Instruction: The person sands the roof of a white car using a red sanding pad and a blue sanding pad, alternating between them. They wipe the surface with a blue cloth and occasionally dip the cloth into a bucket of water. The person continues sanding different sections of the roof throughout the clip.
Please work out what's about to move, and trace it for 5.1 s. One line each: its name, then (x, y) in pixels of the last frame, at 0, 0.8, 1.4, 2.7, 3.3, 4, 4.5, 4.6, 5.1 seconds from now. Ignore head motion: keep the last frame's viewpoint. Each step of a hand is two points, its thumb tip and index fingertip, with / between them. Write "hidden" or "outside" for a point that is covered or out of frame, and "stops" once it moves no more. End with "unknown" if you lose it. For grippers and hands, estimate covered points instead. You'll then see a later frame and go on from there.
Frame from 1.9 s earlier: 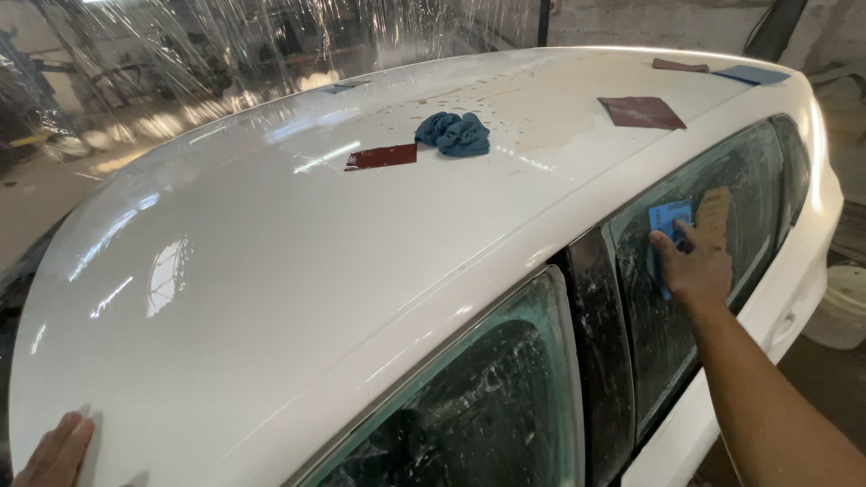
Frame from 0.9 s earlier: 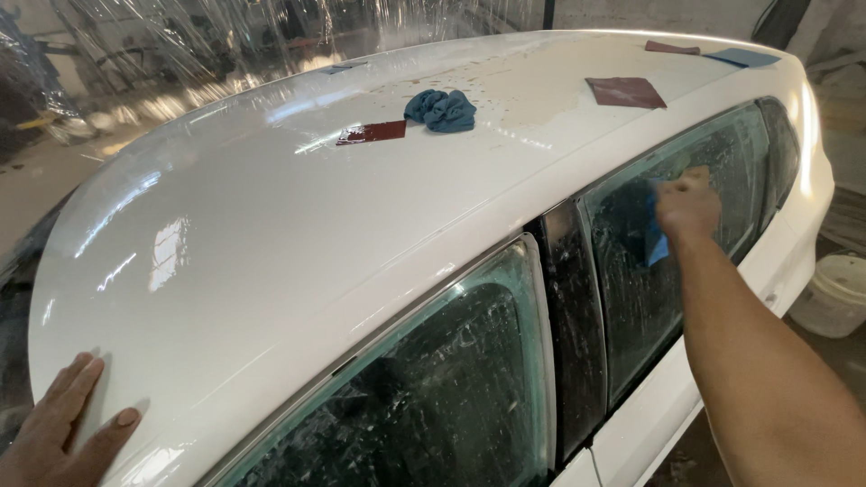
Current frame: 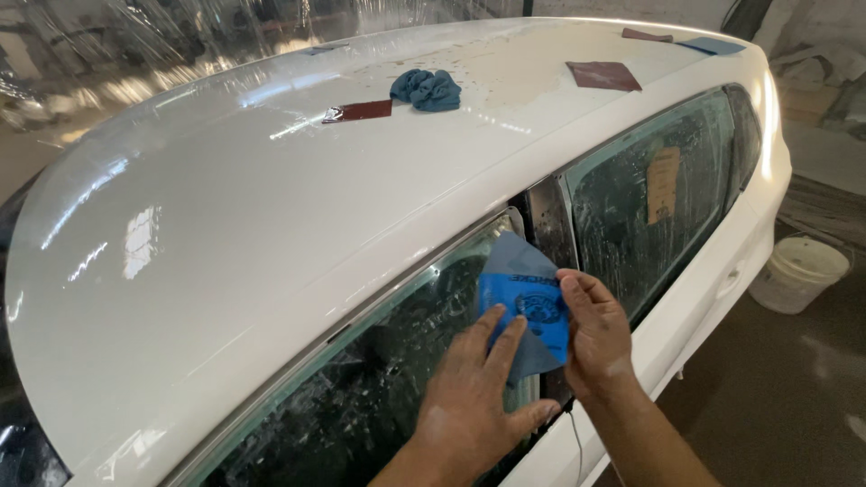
blue sandpaper sheet: (522, 308) (375, 330) (285, 248) (256, 264) (208, 162) (246, 123) (253, 148) (257, 144) (255, 128)
blue sandpaper sheet: (521, 277) (535, 313) (681, 235) (622, 218) (606, 227) stops
left hand: (541, 407)/(512, 326) (350, 346)/(332, 316) (272, 242)/(268, 243) (210, 241)/(225, 232) (208, 148)/(207, 162) (232, 128)/(235, 131) (231, 127)/(232, 144) (236, 126)/(234, 143) (256, 146)/(234, 161)
right hand: (574, 278)/(564, 276) (592, 289)/(568, 280) (726, 218)/(713, 222) (558, 197)/(567, 175) (217, 183)/(247, 187) (249, 108)/(256, 123) (258, 138)/(268, 152) (260, 134)/(266, 151) (257, 115)/(262, 134)

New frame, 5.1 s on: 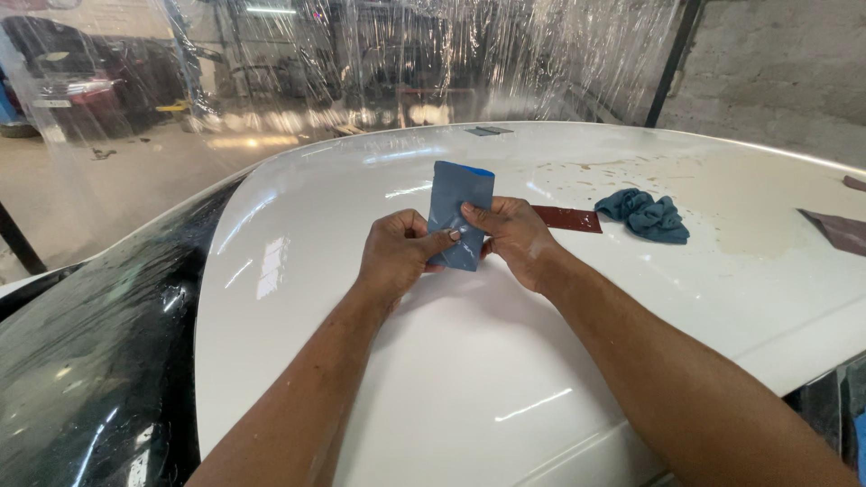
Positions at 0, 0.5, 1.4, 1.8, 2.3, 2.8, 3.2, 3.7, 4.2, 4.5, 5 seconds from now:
blue sandpaper sheet: (459, 215) (464, 225) (441, 249) (436, 247) (446, 236) (443, 253) (441, 267) (415, 232) (454, 236) (473, 225) hidden
crumpled teal-blue cloth: (643, 215) (643, 215) (643, 215) (643, 215) (643, 215) (630, 210) (636, 209) (471, 216) (535, 202) (626, 198) (631, 204)
left hand: (455, 233)/(431, 244) (461, 249)/(436, 226) (441, 233)/(421, 211) (438, 232)/(410, 212) (429, 247)/(445, 199) (468, 287)/(476, 280) (471, 306)/(456, 263) (496, 266)/(467, 236) (499, 289)/(464, 238) (531, 296)/(486, 228) (455, 197)/(413, 174)
right hand: (465, 204)/(458, 220) (483, 194)/(483, 207) (457, 218)/(464, 231) (460, 217)/(460, 230) (506, 183)/(511, 185) (609, 226)/(644, 219) (638, 227)/(623, 214) (432, 221)/(477, 240) (503, 212)/(531, 225) (595, 207)/(615, 221) (599, 212)/(619, 222)

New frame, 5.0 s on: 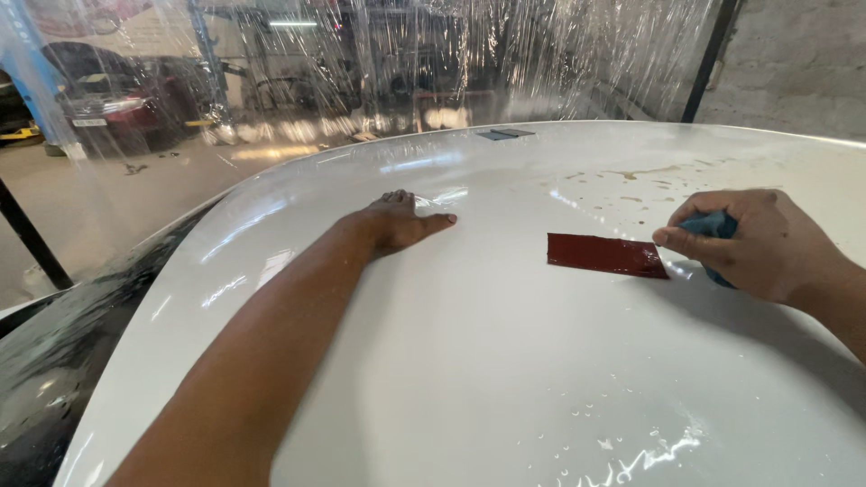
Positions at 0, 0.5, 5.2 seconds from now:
crumpled teal-blue cloth: (710, 229) (694, 240) (656, 235)
left hand: (461, 218)/(410, 189) (338, 223)/(290, 217) (243, 442)/(220, 345)
right hand: (657, 238)/(686, 250) (647, 253)/(668, 263) (621, 236)/(631, 233)

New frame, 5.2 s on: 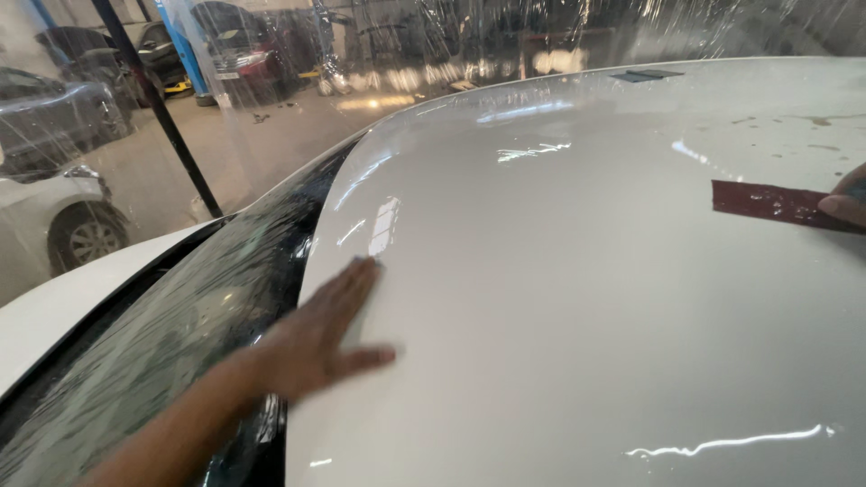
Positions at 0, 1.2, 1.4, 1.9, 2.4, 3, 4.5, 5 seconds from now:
blue sandpaper sheet: hidden hidden hidden hidden hidden hidden (523, 223) (520, 186)
crumpled teal-blue cloth: (859, 191) outside outside outside outside outside (610, 186) (612, 135)
left hand: (388, 347)/(366, 266) (523, 185)/(476, 154) (586, 231)/(558, 167) (583, 207)/(552, 156) (391, 183)/(351, 169) (447, 184)/(404, 165) (540, 306)/(511, 215) (541, 187)/(527, 160)
right hand: (799, 192)/(816, 189) (831, 205)/(852, 203) (830, 202)/(849, 206) (820, 207)/(838, 204) (825, 206)/(847, 203) (828, 210)/(846, 203) (593, 159)/(610, 179) (605, 70)/(587, 104)

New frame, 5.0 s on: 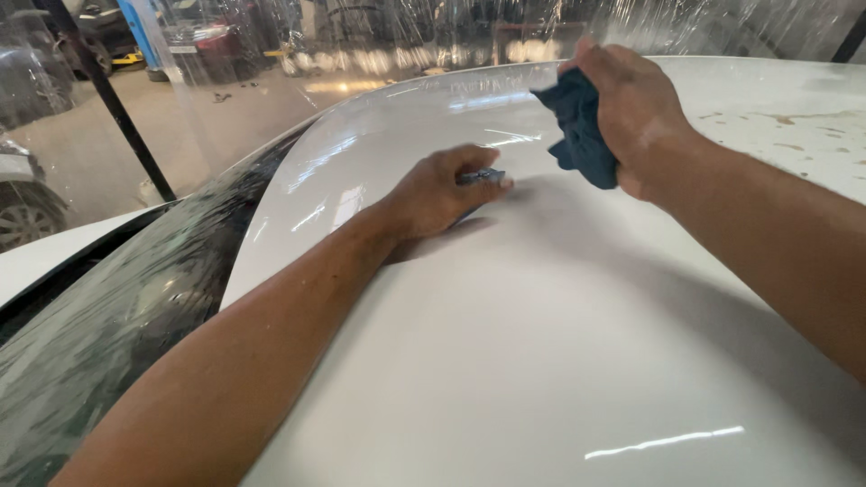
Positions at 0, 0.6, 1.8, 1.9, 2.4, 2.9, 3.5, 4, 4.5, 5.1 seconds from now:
blue sandpaper sheet: (483, 177) (467, 185) (508, 143) (468, 160) (424, 161) (363, 194) (484, 156) (506, 156) (483, 160) (404, 195)
crumpled teal-blue cloth: (579, 126) (417, 182) (428, 130) (366, 166) (316, 173) stops
left hand: (504, 179)/(492, 150) (426, 190)/(395, 175) (448, 151)/(425, 147) (390, 178)/(365, 158) (342, 188)/(298, 159) (340, 190)/(299, 157) (338, 193)/(302, 166) stops
right hand: (574, 54)/(554, 91) (470, 207)/(461, 191) (452, 177)/(484, 141) (429, 210)/(457, 167) (415, 198)/(441, 164) (387, 217)/(392, 176) (472, 198)/(487, 153) (469, 205)/(494, 158) (445, 223)/(464, 170) (384, 278)/(401, 213)

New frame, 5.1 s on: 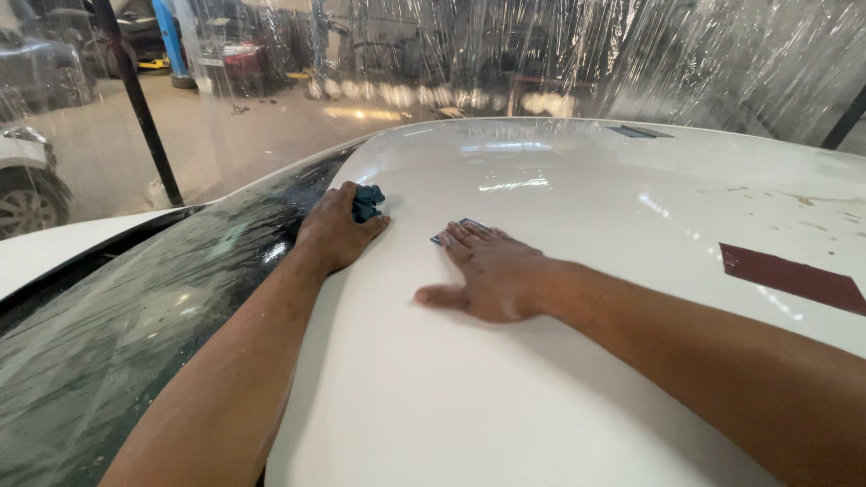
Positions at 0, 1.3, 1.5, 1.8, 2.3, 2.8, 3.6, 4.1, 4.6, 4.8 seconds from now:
blue sandpaper sheet: (457, 233) (356, 336) (359, 312) (386, 279) (518, 221) (527, 201) (400, 315) (405, 252) (400, 223) hidden
crumpled teal-blue cloth: (367, 203) (348, 211) (354, 209) (355, 209) (351, 211) (353, 211) (353, 211) (355, 210) (354, 207) (343, 204)
left hand: (388, 220)/(354, 192) (366, 208)/(362, 200) (373, 216)/(366, 206) (372, 216)/(364, 207) (369, 219)/(357, 208) (368, 230)/(347, 208) (369, 229)/(347, 206) (370, 230)/(346, 207) (370, 216)/(346, 201) (347, 193)/(334, 188)
right hand: (433, 312)/(448, 248) (342, 420)/(311, 332) (346, 420)/(321, 333) (405, 352)/(391, 279) (499, 278)/(509, 227) (494, 243)/(517, 204) (427, 378)/(410, 293) (437, 286)/(436, 234) (422, 245)/(424, 207) (442, 195)/(470, 172)

